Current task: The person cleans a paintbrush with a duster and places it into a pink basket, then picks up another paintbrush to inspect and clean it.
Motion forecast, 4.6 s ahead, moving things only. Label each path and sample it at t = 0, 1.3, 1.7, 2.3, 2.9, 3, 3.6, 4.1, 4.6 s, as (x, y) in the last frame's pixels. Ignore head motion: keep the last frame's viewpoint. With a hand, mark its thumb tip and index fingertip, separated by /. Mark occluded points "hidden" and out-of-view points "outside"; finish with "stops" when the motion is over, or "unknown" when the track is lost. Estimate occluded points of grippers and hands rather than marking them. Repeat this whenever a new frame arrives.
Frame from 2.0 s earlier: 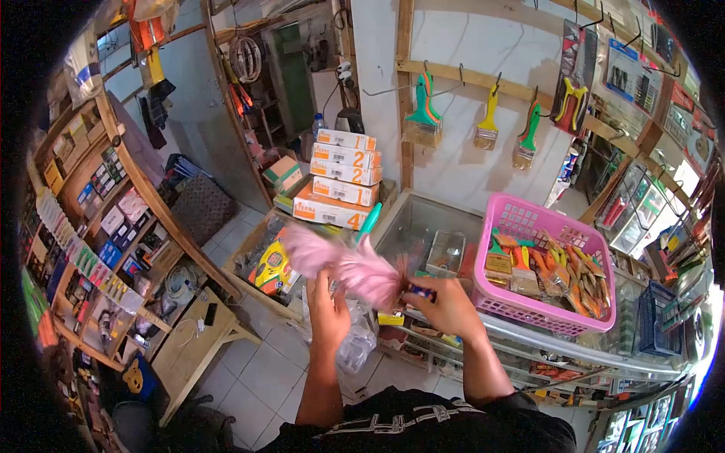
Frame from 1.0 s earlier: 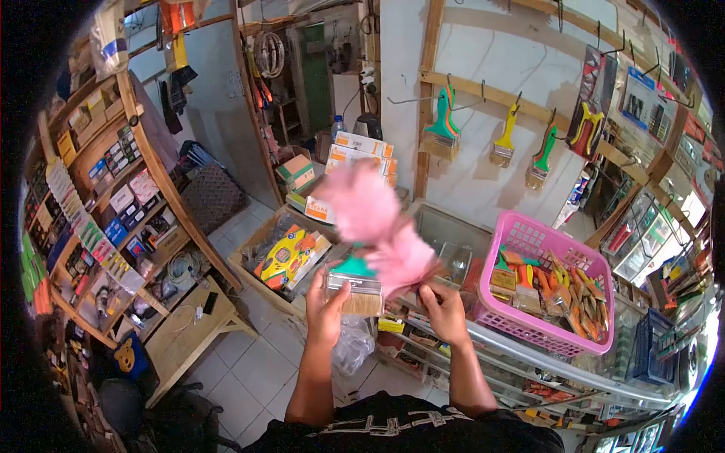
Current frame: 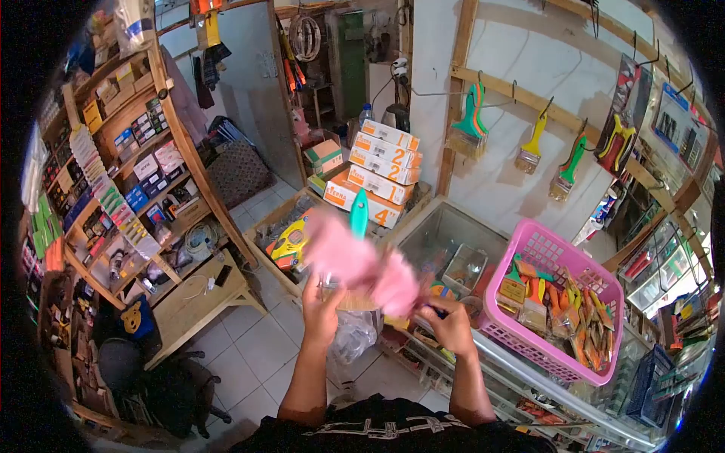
pink feather duster: (374, 272) (382, 246) (432, 222) (455, 235) (444, 243) stops
wide teal paintbrush: (358, 243) (393, 237) (374, 255) (385, 260) (397, 203) (404, 192) (413, 137) (410, 140) (424, 138)
left hand: (343, 285)/(333, 262) (366, 273)/(367, 256) (362, 265)/(366, 247) (371, 268)/(378, 255) (378, 214)/(381, 197) (384, 202)/(384, 182) (396, 152)/(398, 137) (394, 151)/(403, 136) (413, 156)/(415, 132)
right hand: (418, 311)/(420, 304) (416, 279)/(421, 275) (421, 268)/(430, 269) (428, 265)/(444, 262) (386, 235)/(414, 209) (391, 223)/(420, 195) (408, 158)/(427, 139) (403, 158)/(416, 134) (425, 166)/(427, 138)

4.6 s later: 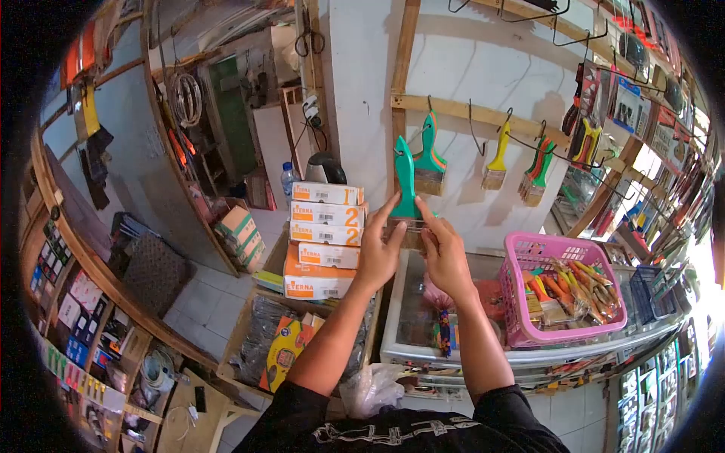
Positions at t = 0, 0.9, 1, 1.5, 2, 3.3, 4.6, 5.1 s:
wide teal paintbrush: (406, 198) (427, 157) stops
green paintbrush with yellow label: (532, 301) (532, 301) (532, 301) (532, 301) hidden (531, 297) (552, 270) (514, 341)
left hand: (404, 225)/(394, 194) (421, 185)/(427, 150) (419, 184)/(425, 150) (417, 206)/(427, 171) (463, 293)/(480, 270) (534, 295)/(543, 280) (545, 291)/(542, 267) (516, 351)/(519, 337)
right hand: (426, 235)/(420, 202) (435, 202)/(437, 169) (429, 201)/(436, 167) (430, 230)/(449, 189) (498, 311)/(508, 271) (547, 307)/(535, 290) (562, 279)/(552, 262) (545, 325)/(516, 328)

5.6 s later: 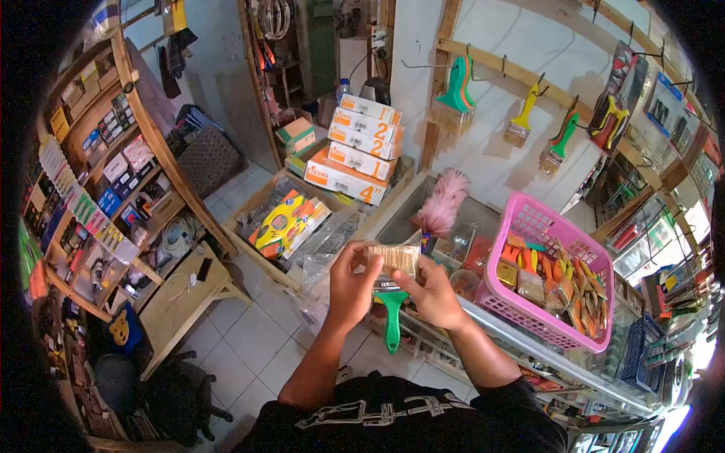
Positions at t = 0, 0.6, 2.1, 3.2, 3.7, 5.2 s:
pink feather duster: (439, 211) (439, 211) (439, 211) (410, 194) (400, 188) (539, 286)
green paintbrush with yellow label: (392, 289) (384, 305) (382, 271) (362, 267) (358, 272) (499, 306)
left hand: (379, 260)/(376, 248) (378, 267)/(390, 251) (373, 259)/(365, 247) (348, 252)/(354, 245) (342, 258)/(351, 252) (519, 284)/(530, 269)
right hand: (392, 275)/(390, 261) (376, 281)/(373, 275) (397, 263)/(404, 261) (402, 248)/(403, 243) (375, 250)/(382, 252) (528, 366)/(544, 355)

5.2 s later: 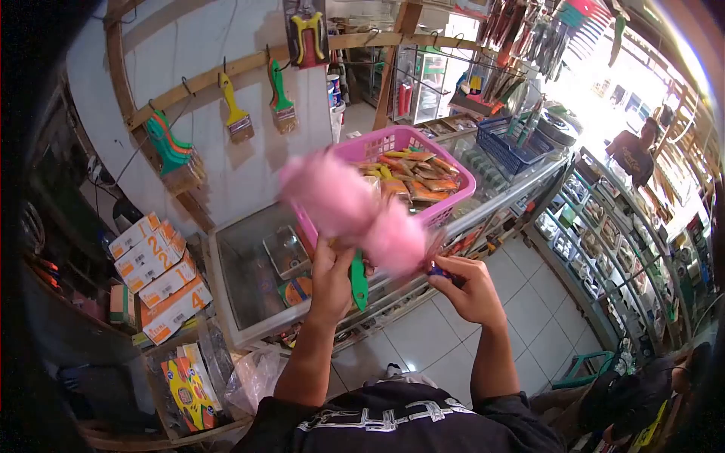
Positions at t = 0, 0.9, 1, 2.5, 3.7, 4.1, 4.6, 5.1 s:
pink feather duster: (368, 221) (360, 182) (361, 166) (303, 157) (231, 246) (230, 263) (223, 204) (226, 205)
green paintbrush with yellow label: (358, 272) (339, 213) (333, 201) (290, 195) (250, 297) (237, 318) (252, 304) (257, 290)
left hand: (351, 241)/(346, 221) (339, 186)/(338, 169) (336, 186)/(336, 170) (291, 184)/(295, 169) (224, 286)/(220, 266) (239, 326)/(220, 306) (268, 323)/(250, 306) (249, 322)/(203, 322)
right hand: (434, 278)/(435, 256) (426, 231)/(424, 211) (418, 219)/(421, 202) (362, 196)/(363, 179) (310, 252)/(296, 233) (307, 275)/(291, 258) (293, 247)/(287, 252) (293, 291)/(276, 272)

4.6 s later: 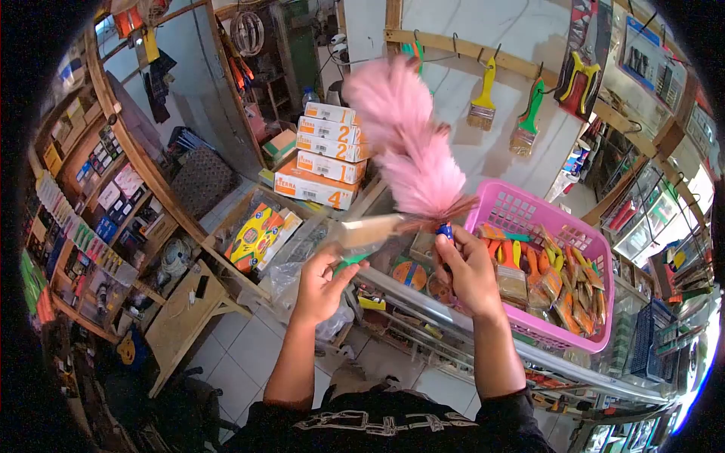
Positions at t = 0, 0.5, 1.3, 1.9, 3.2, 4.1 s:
pink feather duster: (413, 153) (415, 152) (343, 260) (378, 228) (398, 225) (410, 228)
green paintbrush with yellow label: (362, 241) (376, 237) (326, 207) (332, 224) (400, 243) (399, 249)
left hand: (356, 265)/(359, 241) (344, 248)/(315, 213) (326, 255)/(331, 225) (316, 235)/(341, 216) (394, 265)/(387, 227) (377, 241)/(407, 246)
right hand: (435, 239)/(427, 238) (398, 267)/(404, 242) (416, 315)/(419, 292) (423, 310)/(428, 292) (474, 270)/(478, 251) (474, 291)/(481, 270)

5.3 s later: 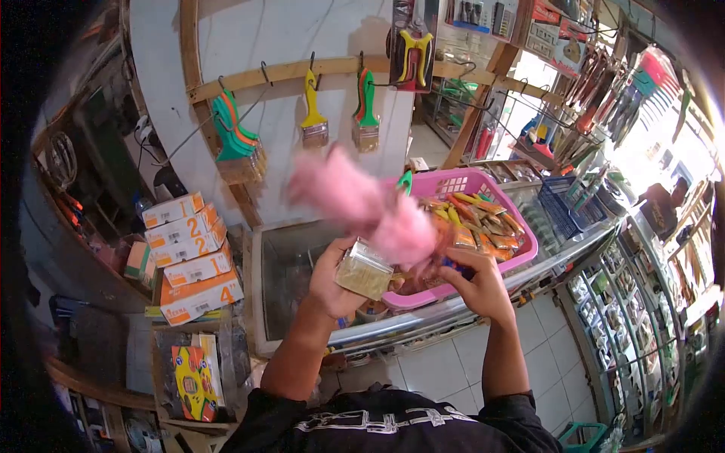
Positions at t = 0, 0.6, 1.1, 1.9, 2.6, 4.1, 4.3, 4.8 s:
pink feather duster: (379, 215) (409, 215) (401, 212) stops
green paintbrush with yellow label: (375, 249) (347, 233) (318, 211) (212, 196) (210, 199) (259, 138) stops
left hand: (346, 233)/(385, 235) (336, 237)/(372, 231) (323, 236)/(330, 196) (235, 227)/(233, 173) (225, 224)/(226, 170) (270, 163)/(262, 131) (274, 169)/(258, 136) (334, 219)/(328, 182)
right hand: (445, 265)/(450, 251) (440, 266)/(445, 251) (339, 249)/(354, 196) (249, 225)/(244, 177) (242, 229)/(245, 178) (276, 184)/(273, 130) (281, 189)/(277, 132) (346, 240)/(337, 181)

